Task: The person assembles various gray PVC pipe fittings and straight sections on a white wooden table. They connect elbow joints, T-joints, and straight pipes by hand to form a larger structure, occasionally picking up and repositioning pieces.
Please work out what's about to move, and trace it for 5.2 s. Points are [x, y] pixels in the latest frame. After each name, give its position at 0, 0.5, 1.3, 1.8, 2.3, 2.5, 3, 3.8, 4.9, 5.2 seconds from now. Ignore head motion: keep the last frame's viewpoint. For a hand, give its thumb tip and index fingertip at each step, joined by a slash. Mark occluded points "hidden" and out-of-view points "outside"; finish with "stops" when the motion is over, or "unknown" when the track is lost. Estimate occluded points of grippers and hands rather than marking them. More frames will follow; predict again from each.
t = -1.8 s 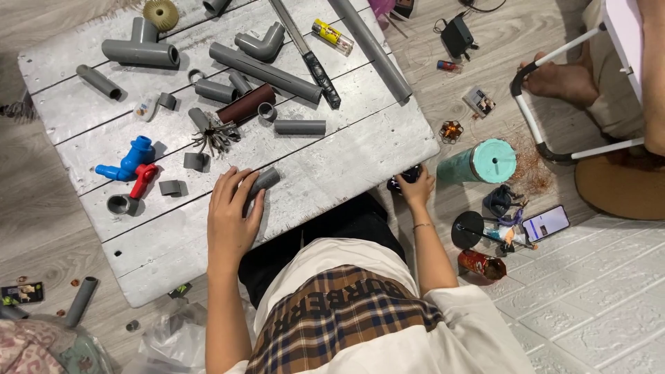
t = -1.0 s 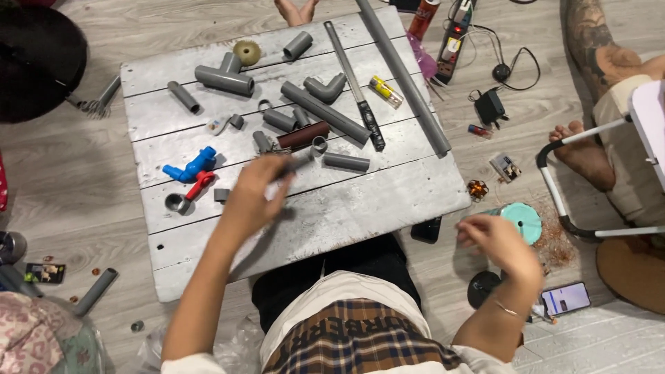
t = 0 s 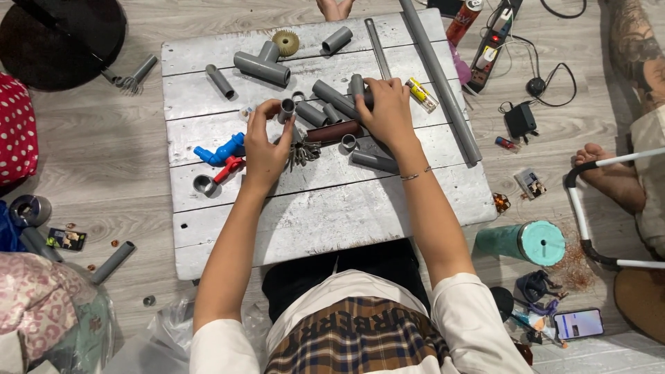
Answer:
short gray PVC pipe: [286, 111] [296, 113] [307, 121] [299, 115] [252, 98] [219, 98] [215, 109] [259, 109] [255, 111] [252, 111]
gray PVC elbow joint: [361, 93] [369, 93] [346, 109] [356, 99] [367, 94] stops
black smartphone: [451, 235] [451, 235] [451, 235] [451, 235] [451, 235] [451, 235] [451, 235] [451, 235] [439, 242] [439, 242]
left hand: [292, 120]/[282, 103] [291, 123]/[289, 106] [303, 129]/[305, 112] [297, 124]/[295, 105] [255, 106]/[245, 90] [231, 104]/[213, 87] [238, 105]/[224, 100] [274, 107]/[269, 101] [268, 110]/[265, 102] [266, 110]/[263, 102]
right hand: [357, 98]/[363, 82] [379, 73]/[360, 79] [353, 87]/[340, 96] [357, 87]/[352, 86] [365, 106]/[364, 78] [367, 102]/[365, 78] [332, 140]/[335, 125] [446, 165]/[445, 184] [457, 230]/[461, 226] [454, 229]/[462, 225]

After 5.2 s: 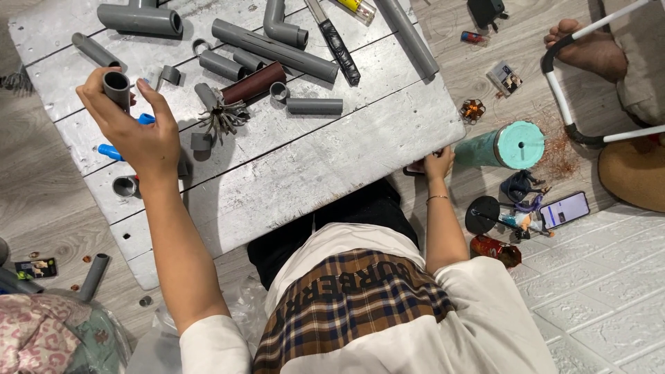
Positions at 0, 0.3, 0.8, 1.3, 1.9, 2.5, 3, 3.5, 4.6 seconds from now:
short gray PVC pipe: [116, 90] [114, 90] [114, 90] [114, 88] [114, 89] [141, 85] stops
left hand: [138, 83]/[125, 75] [136, 85]/[121, 75] [134, 84]/[120, 77] [136, 82]/[120, 75] [135, 84]/[119, 74] [157, 84]/[139, 72] stops

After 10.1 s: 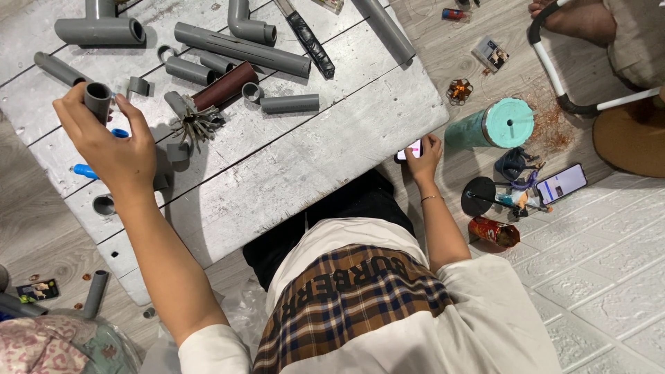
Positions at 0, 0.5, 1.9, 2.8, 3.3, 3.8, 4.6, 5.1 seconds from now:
short gray PVC pipe: [98, 101] [97, 100] [98, 100] [95, 101] [93, 101] [111, 104] [86, 100] [100, 99]
black smartphone: [409, 152] [409, 152] [408, 153] [409, 151] [410, 151] [410, 154] [376, 184] hidden
left hand: [114, 99]/[97, 88] [113, 100]/[99, 88] [114, 98]/[97, 87] [110, 100]/[93, 89] [110, 99]/[93, 88] [131, 108]/[102, 92] [105, 105]/[76, 87] [115, 101]/[72, 88]
right hand: [410, 148]/[417, 135] [410, 149]/[416, 136] [416, 137]/[434, 128] [402, 145]/[431, 126] [409, 155]/[431, 128] [404, 161]/[430, 129] [273, 78]/[256, 41] [236, 57]/[240, 45]

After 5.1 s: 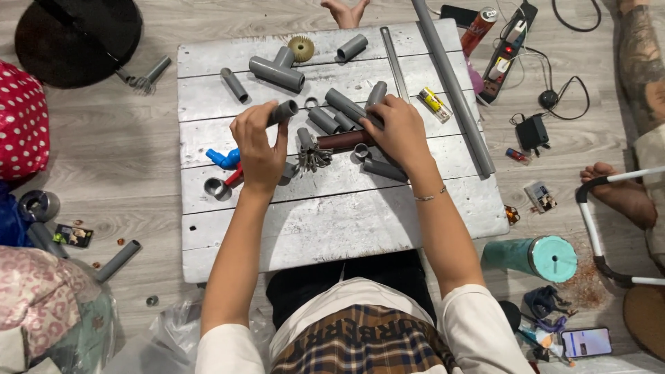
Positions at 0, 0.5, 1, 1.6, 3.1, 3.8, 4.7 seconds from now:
short gray PVC pipe: [279, 113] [284, 108] [278, 110] [282, 117] [301, 96] [318, 111] [284, 115]
medium-length gray PVC pipe: [364, 118] [360, 106] [355, 112] [350, 116] [390, 132] stops
gray PVC T-joint: [277, 72] [277, 72] [277, 72] [277, 72] [351, 52] [363, 66] [409, 70]
left hand: [284, 118]/[274, 101] [287, 117]/[283, 95] [284, 116]/[287, 100] [291, 121]/[294, 103] [293, 122]/[288, 96] [309, 130]/[307, 106] [277, 125]/[272, 110]
right hand: [365, 122]/[370, 115] [358, 115]/[366, 100] [351, 121]/[349, 101] [347, 124]/[342, 108] [349, 72]/[334, 66] [356, 90]/[345, 82] [388, 86]/[397, 77]

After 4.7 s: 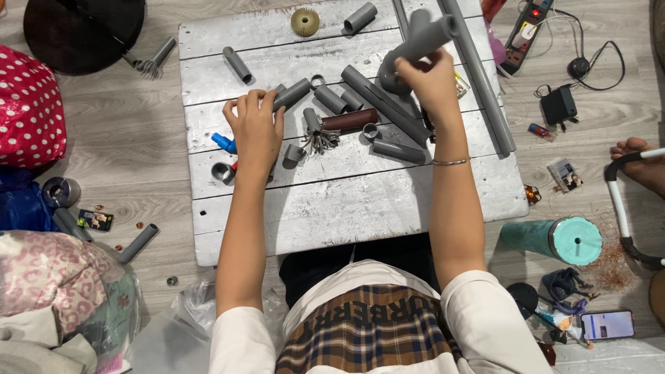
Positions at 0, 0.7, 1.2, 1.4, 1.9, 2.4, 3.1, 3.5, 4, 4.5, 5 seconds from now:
short gray PVC pipe: [289, 97] hidden hidden hidden hidden hidden [300, 109] [300, 109] [300, 109] hidden hidden
gray PVC elbow joint: [390, 79] [390, 79] [390, 79] [390, 79] [390, 79] [390, 79] [390, 79] [392, 67] [348, 90] [325, 98] [283, 92]
gray PVC T-joint: [421, 42] [392, 53] [407, 49] [396, 56] [391, 57] [455, 34] [476, 34] [477, 35] [408, 51] [378, 61] [371, 71]
stubby gray PVC pipe: [330, 100] [336, 102] [342, 82] [350, 89] [337, 95] [329, 110] [323, 110] stops
left hand: [282, 108]/[276, 92] [321, 103]/[330, 83] [341, 96]/[344, 72] [350, 103]/[351, 78] [341, 107]/[338, 80] [333, 105]/[334, 85] [385, 78]/[383, 60] [402, 61]/[386, 59] [359, 94]/[351, 72] [341, 100]/[325, 83] [275, 70]/[282, 68]
right hand: [398, 61]/[408, 50] [382, 52]/[392, 33] [400, 47]/[398, 33] [392, 52]/[385, 37] [375, 62]/[381, 36] [443, 31]/[461, 13] [465, 27]/[477, 16] [468, 28]/[480, 16] [395, 53]/[400, 24] [368, 68]/[372, 34] [357, 83]/[367, 41]

